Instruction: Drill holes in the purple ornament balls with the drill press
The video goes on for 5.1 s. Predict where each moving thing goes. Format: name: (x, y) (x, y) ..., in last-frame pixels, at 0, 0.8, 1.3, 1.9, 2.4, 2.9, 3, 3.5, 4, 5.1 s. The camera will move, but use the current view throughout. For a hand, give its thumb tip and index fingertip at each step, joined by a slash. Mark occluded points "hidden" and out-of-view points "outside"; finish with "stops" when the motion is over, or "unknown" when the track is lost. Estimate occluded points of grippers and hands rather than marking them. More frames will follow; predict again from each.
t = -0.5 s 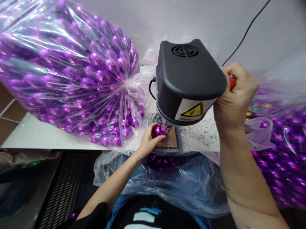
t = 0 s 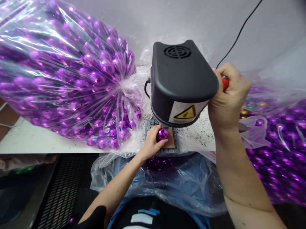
red drill press lever handle: (225, 83) (228, 124) (215, 144) (213, 144) (208, 144) (203, 145) (203, 145) (232, 99) (226, 83) hidden
purple ornament ball: (163, 134) (164, 134) (164, 135) (164, 134) (164, 134) (163, 133) (163, 134) (163, 134) (158, 174) hidden
left hand: (168, 139)/(164, 129) (168, 136)/(164, 133) (168, 137)/(164, 131) (168, 136)/(165, 130) (169, 136)/(165, 132) (169, 136)/(164, 132) (168, 136)/(164, 132) (168, 136)/(164, 130) (166, 182)/(165, 164) (103, 129)/(101, 119)
right hand: (215, 68)/(209, 86) (206, 115)/(205, 114) (197, 135)/(196, 131) (198, 135)/(195, 136) unknown

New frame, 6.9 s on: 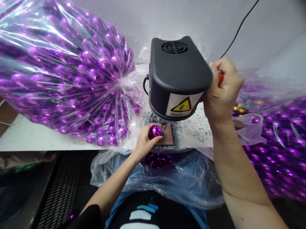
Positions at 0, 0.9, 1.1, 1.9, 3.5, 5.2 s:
red drill press lever handle: (220, 78) (219, 78) (220, 78) (228, 102) (205, 143) hidden
left hand: (160, 135)/(155, 124) (165, 134)/(161, 125) (165, 134)/(162, 125) (165, 134)/(162, 128) (166, 134)/(164, 129) (125, 143)/(129, 139)
right hand: (211, 61)/(206, 80) (208, 63)/(206, 80) (204, 67)/(206, 81) (214, 90)/(208, 97) (192, 134)/(189, 130) unknown

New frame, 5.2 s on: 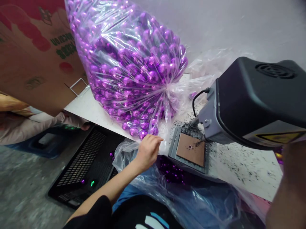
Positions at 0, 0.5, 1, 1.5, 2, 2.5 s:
purple ornament ball: hidden hidden (161, 131) (172, 140) (188, 144) (194, 144)
left hand: (157, 142)/(162, 140) (157, 129)/(159, 133) (161, 136)/(166, 128) (171, 135)/(175, 132) (193, 151)/(189, 136) (197, 152)/(197, 140)

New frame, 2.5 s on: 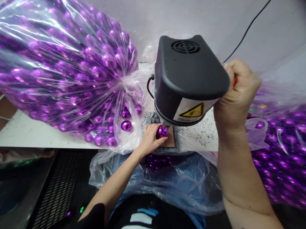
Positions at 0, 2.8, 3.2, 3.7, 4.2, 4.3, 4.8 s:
red drill press lever handle: (235, 81) (219, 127) (222, 115) (228, 99) (234, 82) hidden hidden
purple ornament ball: (163, 132) (164, 132) (160, 165) hidden hidden hidden hidden
left hand: (167, 138)/(165, 127) (168, 135)/(164, 128) (167, 168)/(164, 152) (133, 135)/(133, 136) (131, 127)/(128, 121) (133, 127)/(129, 122) (118, 130)/(125, 121)
right hand: (225, 61)/(220, 85) (211, 123)/(205, 117) unknown

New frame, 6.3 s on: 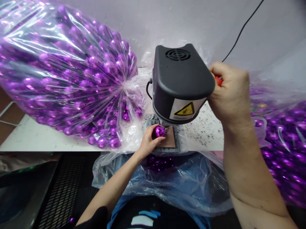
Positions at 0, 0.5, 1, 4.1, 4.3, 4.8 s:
red drill press lever handle: (218, 81) (219, 82) (227, 101) hidden hidden (223, 83)
left hand: (165, 136)/(160, 127) (169, 137)/(165, 130) (169, 136)/(167, 130) (118, 131)/(112, 126) (116, 132)/(110, 127) (132, 129)/(130, 126)
right hand: (205, 75)/(206, 87) (206, 75)/(208, 87) (211, 93)/(212, 103) unknown

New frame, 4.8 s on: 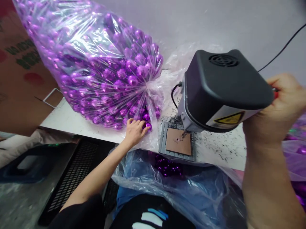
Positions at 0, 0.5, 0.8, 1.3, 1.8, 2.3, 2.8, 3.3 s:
purple ornament ball: (147, 127) (143, 119) (158, 135) (169, 146) (173, 155) (170, 143) (169, 135) (182, 137)
left hand: (149, 127)/(147, 124) (148, 125)/(143, 112) (152, 128)/(160, 127) (162, 137)/(171, 137) (169, 147)/(180, 150) (169, 141)/(174, 139) (175, 139)/(170, 128) (185, 143)/(183, 131)

